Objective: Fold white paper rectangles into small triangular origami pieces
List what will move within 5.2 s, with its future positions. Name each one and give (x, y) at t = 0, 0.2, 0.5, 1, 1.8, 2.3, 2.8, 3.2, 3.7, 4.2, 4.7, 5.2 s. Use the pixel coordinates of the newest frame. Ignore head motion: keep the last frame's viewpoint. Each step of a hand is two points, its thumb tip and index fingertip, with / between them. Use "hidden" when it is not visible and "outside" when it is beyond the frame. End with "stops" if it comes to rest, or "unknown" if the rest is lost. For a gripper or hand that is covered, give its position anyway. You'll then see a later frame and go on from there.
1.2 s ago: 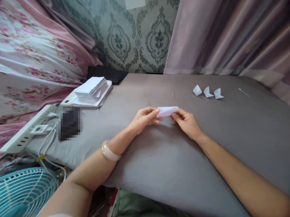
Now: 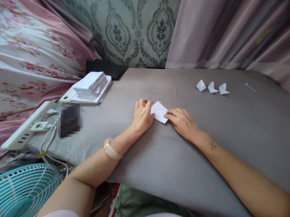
left hand: (153, 114)/(154, 107) (155, 119)/(158, 120) (157, 118)/(157, 121) (156, 116)/(156, 118) (157, 116)/(156, 119) (156, 116)/(155, 116) (156, 116)/(162, 115) (156, 116)/(162, 114) (150, 110)/(149, 111) (153, 119)/(156, 117) (152, 120)/(156, 119) (158, 116)/(159, 118)
right hand: (169, 119)/(163, 118) (167, 119)/(164, 117) (167, 116)/(166, 118) (167, 113)/(168, 117) (167, 113)/(169, 118) (166, 114)/(169, 116) (169, 115)/(173, 116) (162, 121)/(159, 117) (160, 123)/(159, 117) (166, 117)/(160, 114) (170, 121)/(161, 119) (171, 121)/(163, 122)

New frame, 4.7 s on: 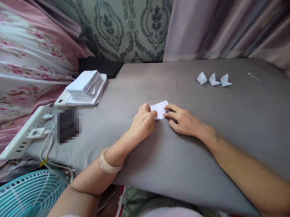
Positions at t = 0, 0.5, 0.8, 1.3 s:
left hand: (153, 119)/(157, 117) (158, 114)/(159, 115) (159, 112)/(159, 114) (159, 112)/(158, 113)

